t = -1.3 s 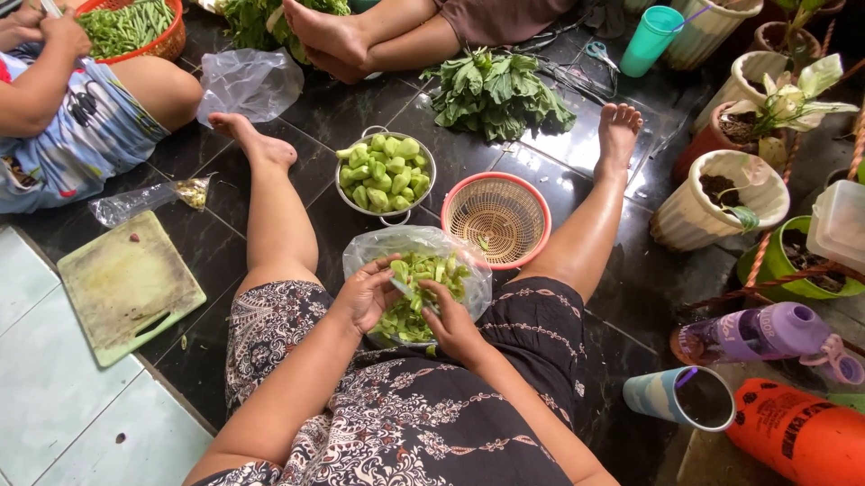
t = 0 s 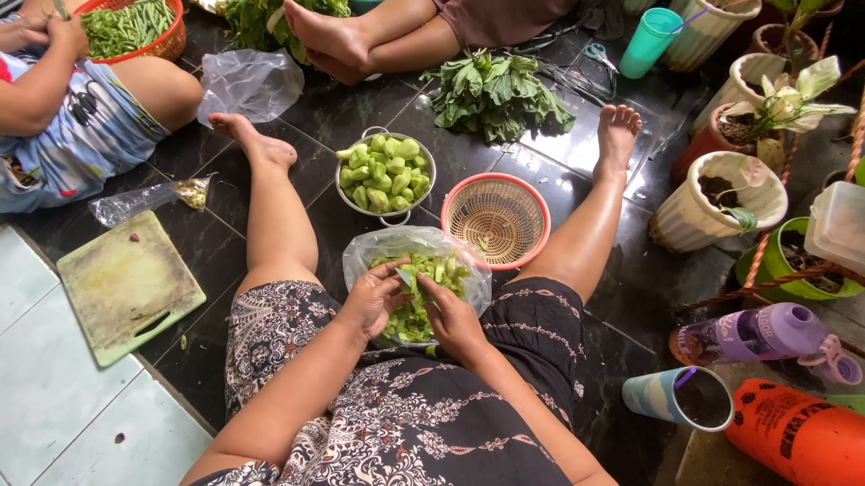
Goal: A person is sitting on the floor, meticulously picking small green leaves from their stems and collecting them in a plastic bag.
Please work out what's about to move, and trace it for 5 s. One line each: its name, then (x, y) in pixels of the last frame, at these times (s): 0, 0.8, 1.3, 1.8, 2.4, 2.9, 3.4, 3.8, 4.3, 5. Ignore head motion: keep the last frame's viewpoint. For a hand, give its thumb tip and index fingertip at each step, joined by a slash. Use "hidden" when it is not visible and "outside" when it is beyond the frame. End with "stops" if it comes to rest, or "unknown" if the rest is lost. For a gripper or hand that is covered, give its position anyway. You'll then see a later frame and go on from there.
small kitchen knife: (408, 281) (408, 281) (410, 283) (439, 280) (407, 290) (410, 284) (411, 282) (435, 285) (409, 283) (413, 276)
right hand: (429, 302)/(419, 271) (428, 305)/(419, 276) (427, 305)/(419, 274) (437, 295)/(433, 258) (423, 307)/(417, 272) (428, 303)/(419, 271) stops

